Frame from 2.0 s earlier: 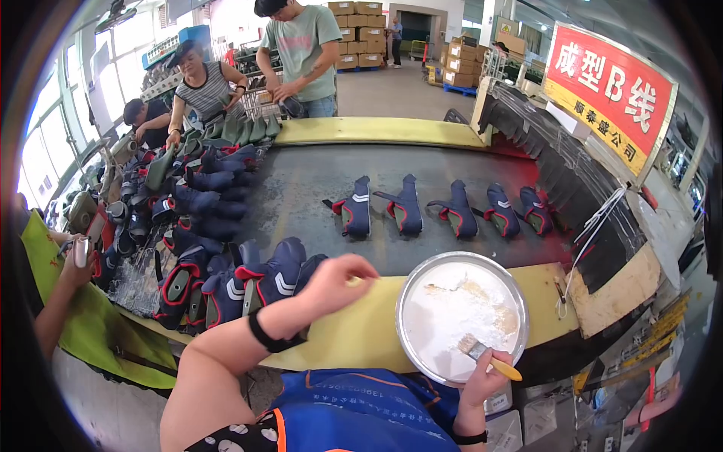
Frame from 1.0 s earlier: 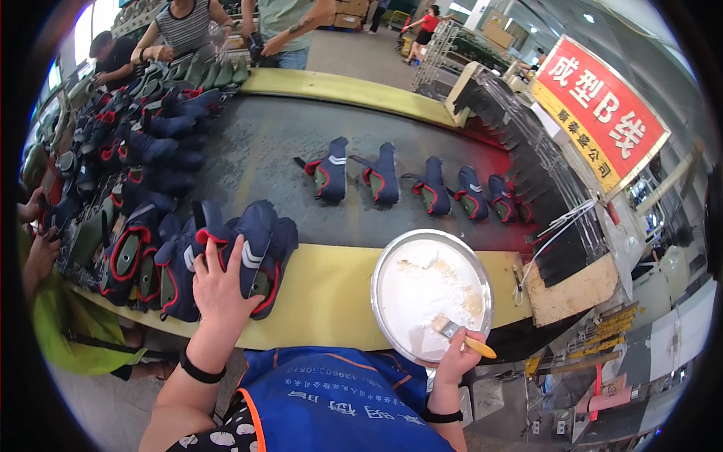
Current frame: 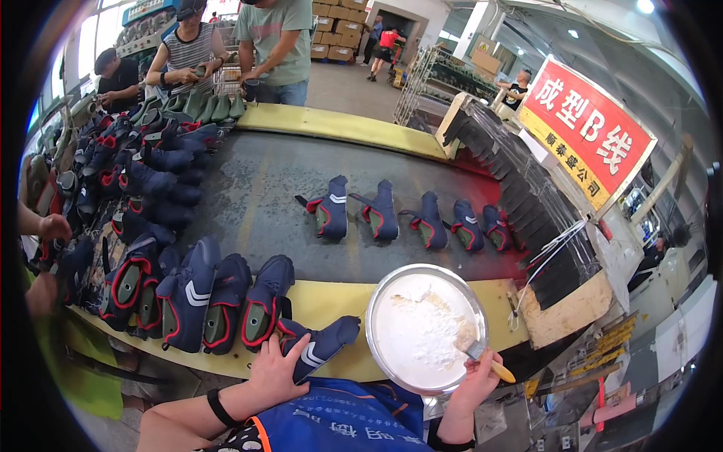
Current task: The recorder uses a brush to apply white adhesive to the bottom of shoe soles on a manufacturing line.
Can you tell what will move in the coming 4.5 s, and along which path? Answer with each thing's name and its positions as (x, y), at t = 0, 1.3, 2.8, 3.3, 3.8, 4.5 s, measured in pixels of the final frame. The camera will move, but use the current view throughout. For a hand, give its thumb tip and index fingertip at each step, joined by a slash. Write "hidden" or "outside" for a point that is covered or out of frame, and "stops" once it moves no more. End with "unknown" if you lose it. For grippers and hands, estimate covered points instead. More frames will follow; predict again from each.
paint brush with yellow handle: (483, 356) (451, 343) (474, 346) (477, 348) (487, 353) (495, 356)
navy shoe with white chevrons: (316, 345) (333, 351) (343, 336) (340, 339) (351, 346) (359, 348)
left hand: (306, 385)/(308, 338) (312, 371)/(314, 339) (315, 339)/(346, 349) (314, 353)/(332, 352) (328, 367)/(341, 343) (337, 371)/(348, 342)
right hand: (491, 353)/(488, 350) (441, 344)/(447, 341) (466, 339)/(472, 336) (468, 344)/(476, 337) (479, 350)/(488, 342) (494, 355)/(498, 348)

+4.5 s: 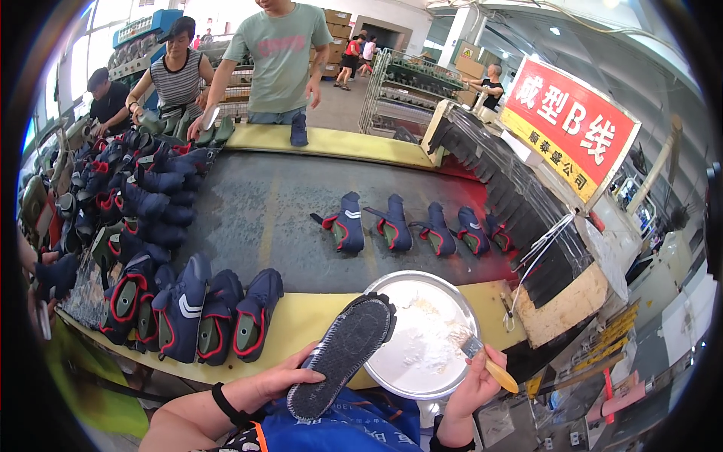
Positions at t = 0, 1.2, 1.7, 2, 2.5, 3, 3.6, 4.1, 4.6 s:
paint brush with yellow handle: (482, 357) (458, 348) (460, 356) (472, 363) (472, 365) (473, 365) (434, 351) (470, 355) (470, 354)
navy shoe with white chevrons: (342, 354) (329, 356) (329, 358) (332, 359) (332, 359) (329, 359) (317, 354) (319, 356) hidden
left hand: (322, 376)/(334, 350) (311, 381)/(319, 343) (312, 384)/(318, 344) (315, 384)/(321, 345) (315, 384)/(320, 343) (312, 383)/(319, 344) (297, 383)/(307, 343) (300, 381)/(309, 345) unknown
right hand: (481, 356)/(485, 348) (449, 346)/(455, 338) (454, 353)/(461, 345) (462, 359)/(470, 352) (465, 359)/(471, 354) (468, 361)/(475, 352) (425, 350)/(430, 343) (472, 350)/(467, 345) (471, 349)/(471, 343)

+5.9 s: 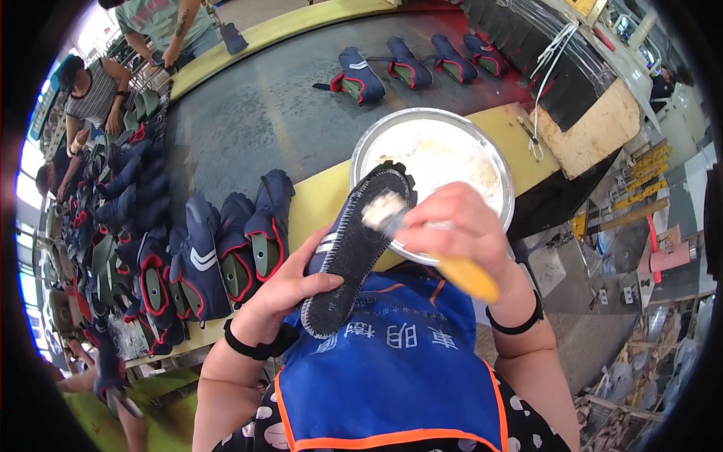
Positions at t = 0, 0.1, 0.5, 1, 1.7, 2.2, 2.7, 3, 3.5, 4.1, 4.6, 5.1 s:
paint brush with yellow handle: (424, 241) (402, 259) (446, 205) (439, 198) (435, 221) (457, 199) (493, 184) (488, 217) (485, 228) (501, 210) (500, 213) (504, 208)
navy shoe with white chevrons: (355, 249) (355, 252) (357, 264) (356, 261) (357, 242) (354, 266) (333, 239) (294, 126) (316, 94) (332, 84) stops
left hand: (342, 280)/(342, 226) (344, 284)/(346, 229) (330, 294)/(349, 245) (332, 299)/(345, 245) (341, 284)/(336, 220) (328, 299)/(346, 245) (304, 271)/(327, 225) (287, 106)/(308, 118) (336, 115)/(315, 94) (243, 137)/(239, 117) (182, 262)/(159, 252) (212, 257)/(172, 233)
right hand: (418, 249)/(405, 238) (404, 267)/(386, 258) (431, 212)/(430, 196) (421, 195)/(428, 193) (417, 214)/(429, 220) (434, 203)/(444, 187) (478, 180)/(483, 172) (479, 212)/(481, 208) (477, 224)/(481, 219) (503, 205)/(501, 203) (499, 206)/(497, 205) (503, 202)/(502, 201)

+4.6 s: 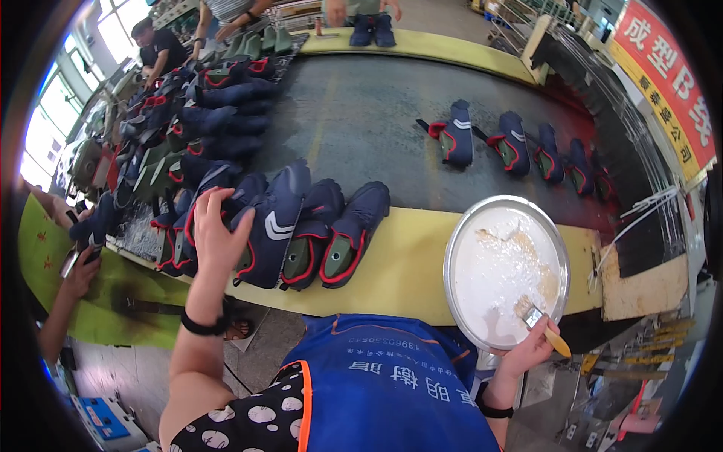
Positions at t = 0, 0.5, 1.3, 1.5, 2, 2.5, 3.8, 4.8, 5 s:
paint brush with yellow handle: (542, 327) (546, 324) (537, 324) (537, 323) (538, 324) (539, 325) (539, 322) (517, 293) (500, 288)
navy shoe with red trim: (209, 120) (209, 120) (223, 123) (229, 120) (336, 245) (340, 312) (253, 221) (414, 279) (427, 299)
left hand: (246, 215)/(228, 192) (282, 231)/(256, 187) (198, 120)/(187, 119) (214, 74)/(201, 87) (278, 114)/(290, 144) (346, 226)/(328, 261) (246, 239)/(218, 204) (374, 314)/(390, 260) (395, 323)/(410, 267)
right hand: (545, 321)/(543, 319) (549, 319)/(548, 316) (537, 318)/(537, 318) (537, 316)/(536, 316) (539, 318)/(539, 317) (540, 318)/(539, 317) (542, 318)/(540, 316) (508, 291)/(514, 290) (494, 286)/(499, 285)

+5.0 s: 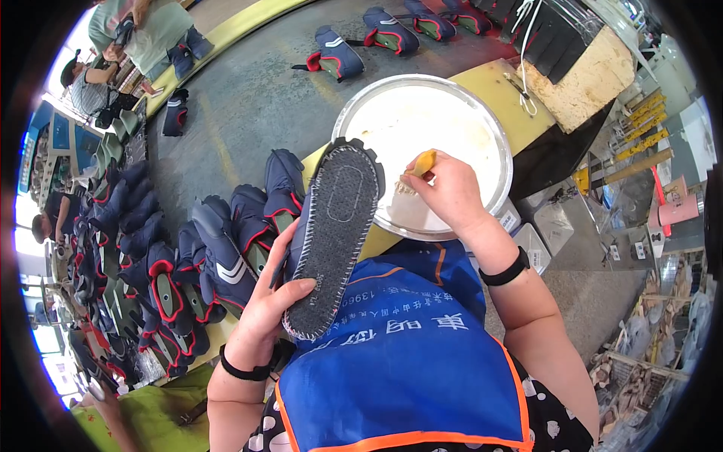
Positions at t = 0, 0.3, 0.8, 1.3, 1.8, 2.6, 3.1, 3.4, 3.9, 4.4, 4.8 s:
paint brush with yellow handle: (417, 172) (464, 146) (445, 165) (455, 165) (450, 161) (455, 158) (471, 188) (477, 195) (480, 202) (487, 188) (486, 186)
navy shoe with red trim: (333, 237) (341, 240) (353, 253) (350, 248) (354, 233) (360, 228) (299, 182) (284, 96) (299, 81) (315, 68) (315, 68)
left hand: (313, 281)/(305, 220) (314, 277)/(316, 215) (325, 285)/(341, 229) (319, 286)/(336, 226) (331, 286)/(332, 211) (337, 280)/(329, 206) (268, 190)/(312, 187) (281, 68)/(298, 80) (315, 94)/(294, 78) (294, 223)/(264, 171) (317, 234)/(288, 192)
right hand: (408, 175)/(414, 170) (451, 146)/(456, 139) (433, 180)/(433, 169) (440, 161)/(448, 160) (438, 153)/(447, 162) (443, 148)/(454, 160) (455, 180)/(468, 183) (466, 187)/(474, 190) (472, 194)/(478, 197) (486, 181)/(488, 184) (483, 176)/(485, 181)

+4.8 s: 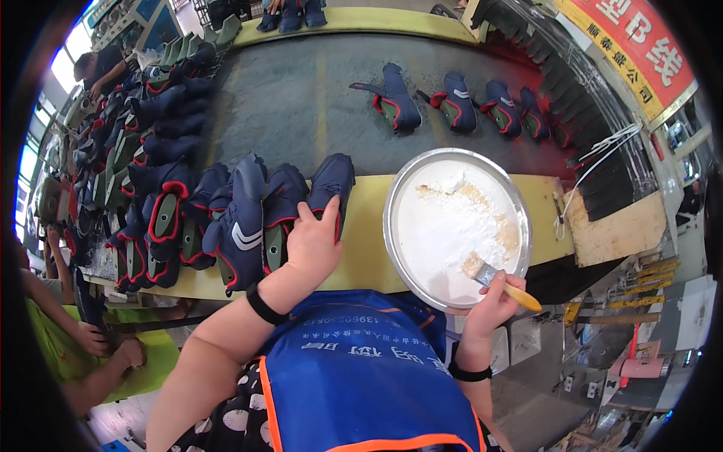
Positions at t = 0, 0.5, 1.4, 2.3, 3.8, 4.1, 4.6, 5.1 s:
paint brush with yellow handle: (498, 282) (499, 283) (478, 242) (471, 273) (506, 247) (457, 286) (453, 282) (534, 278)
navy shoe with red trim: (327, 203) (337, 240) (331, 230) (380, 282) (387, 266) (381, 250) (383, 244) (389, 197)
left hand: (336, 247)/(332, 197) (327, 278)/(304, 241) (289, 271)/(313, 242) (330, 299)/(357, 271) (335, 308)/(349, 238) (339, 295)/(348, 232) (340, 290)/(348, 227) (321, 228)/(339, 187)
right hand: (500, 273)/(500, 278) (498, 274)/(501, 278) (465, 238)/(471, 236) (456, 271)/(468, 262) (497, 237)/(500, 245) (453, 275)/(456, 284) (445, 272)/(449, 280) (529, 271)/(543, 270)

